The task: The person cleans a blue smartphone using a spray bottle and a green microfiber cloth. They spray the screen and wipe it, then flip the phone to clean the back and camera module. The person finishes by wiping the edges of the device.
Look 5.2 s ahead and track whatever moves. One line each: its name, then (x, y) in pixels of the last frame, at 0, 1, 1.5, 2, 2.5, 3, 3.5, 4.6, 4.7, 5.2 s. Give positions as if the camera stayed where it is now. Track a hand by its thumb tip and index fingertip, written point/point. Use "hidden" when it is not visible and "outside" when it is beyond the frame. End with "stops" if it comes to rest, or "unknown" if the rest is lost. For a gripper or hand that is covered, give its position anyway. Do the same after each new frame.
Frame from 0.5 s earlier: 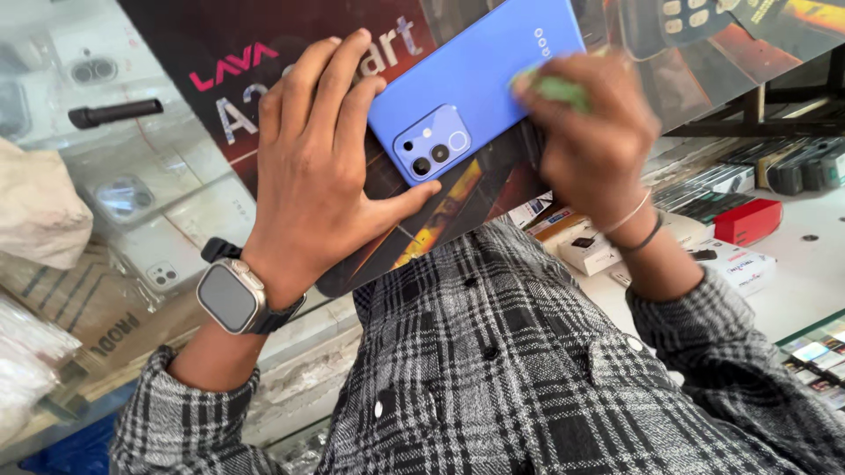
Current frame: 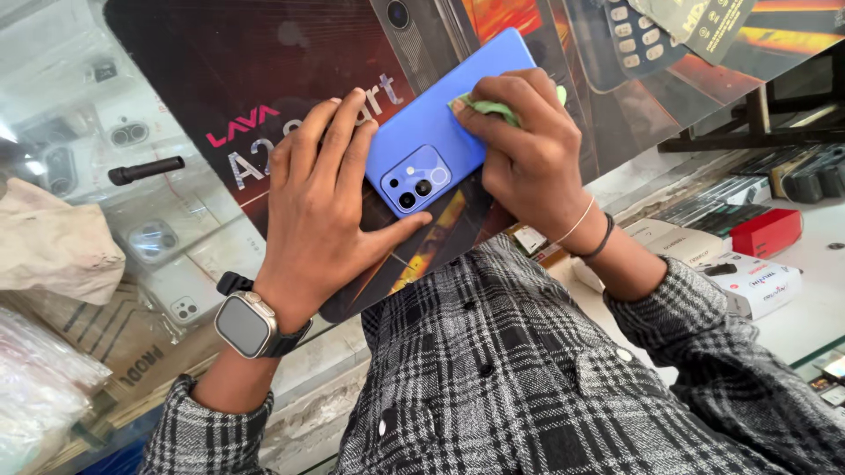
blue smartphone: (449, 124) (450, 137) (448, 128) (457, 143) (452, 148) (443, 139) (445, 131) (457, 255) (451, 275) (467, 268)
green microfiber cloth: (494, 110) (534, 99) (423, 173) (476, 148) (542, 106) (424, 200) (429, 180) (475, 276) (475, 301) (498, 275)
left hand: (422, 220)/(368, 127) (370, 217)/(363, 170) (368, 214)/(365, 178) (358, 219)/(367, 181) (362, 223)/(361, 192) (374, 228)/(356, 190) (352, 214)/(353, 177) (476, 257)/(461, 150) (496, 257)/(461, 156) (509, 277)/(457, 161)
right hand: (478, 135)/(454, 117) (539, 89)/(529, 67) (420, 217)/(380, 194) (475, 156)/(448, 134) (514, 94)/(494, 74) (435, 210)/(394, 204) (451, 205)/(410, 192) (453, 305)/(477, 325) (434, 320)/(454, 344) (504, 295)/(502, 308)

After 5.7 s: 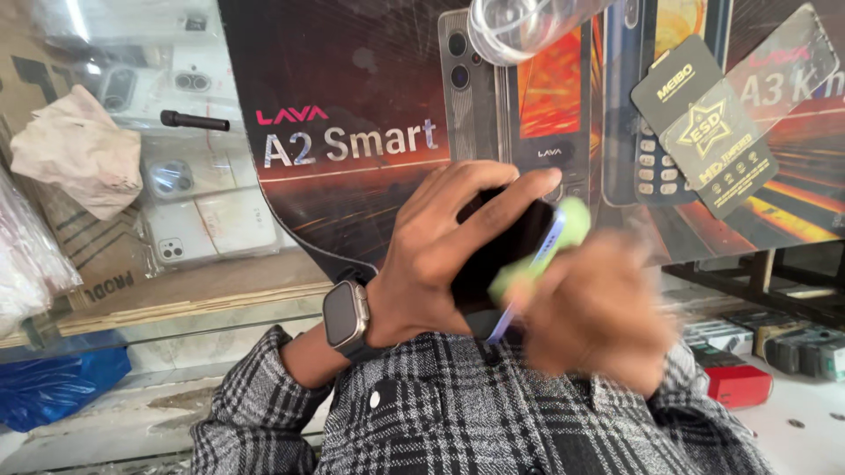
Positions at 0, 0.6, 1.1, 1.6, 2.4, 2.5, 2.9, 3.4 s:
blue smartphone: (511, 268) (471, 282) (478, 284) (499, 289) (506, 285) (504, 282) (517, 284) (528, 286)
green microfiber cloth: (544, 251) (579, 181) (540, 261) (560, 277) (580, 260) (573, 287) (600, 187) (610, 189)
left hand: (548, 268)/(546, 173) (471, 236)/(504, 206) (482, 218)/(475, 145) (509, 240)/(502, 147) (509, 245)/(509, 159) (512, 244)/(511, 159) (530, 243)/(528, 161) (543, 252)/(532, 173)
right hand: (521, 274)/(550, 322) (593, 177)/(601, 159) (528, 300)/(518, 304) (544, 311)/(552, 311) (553, 309)/(549, 317) (544, 328)/(541, 337) (586, 248)/(582, 226) (587, 251)/(588, 242)

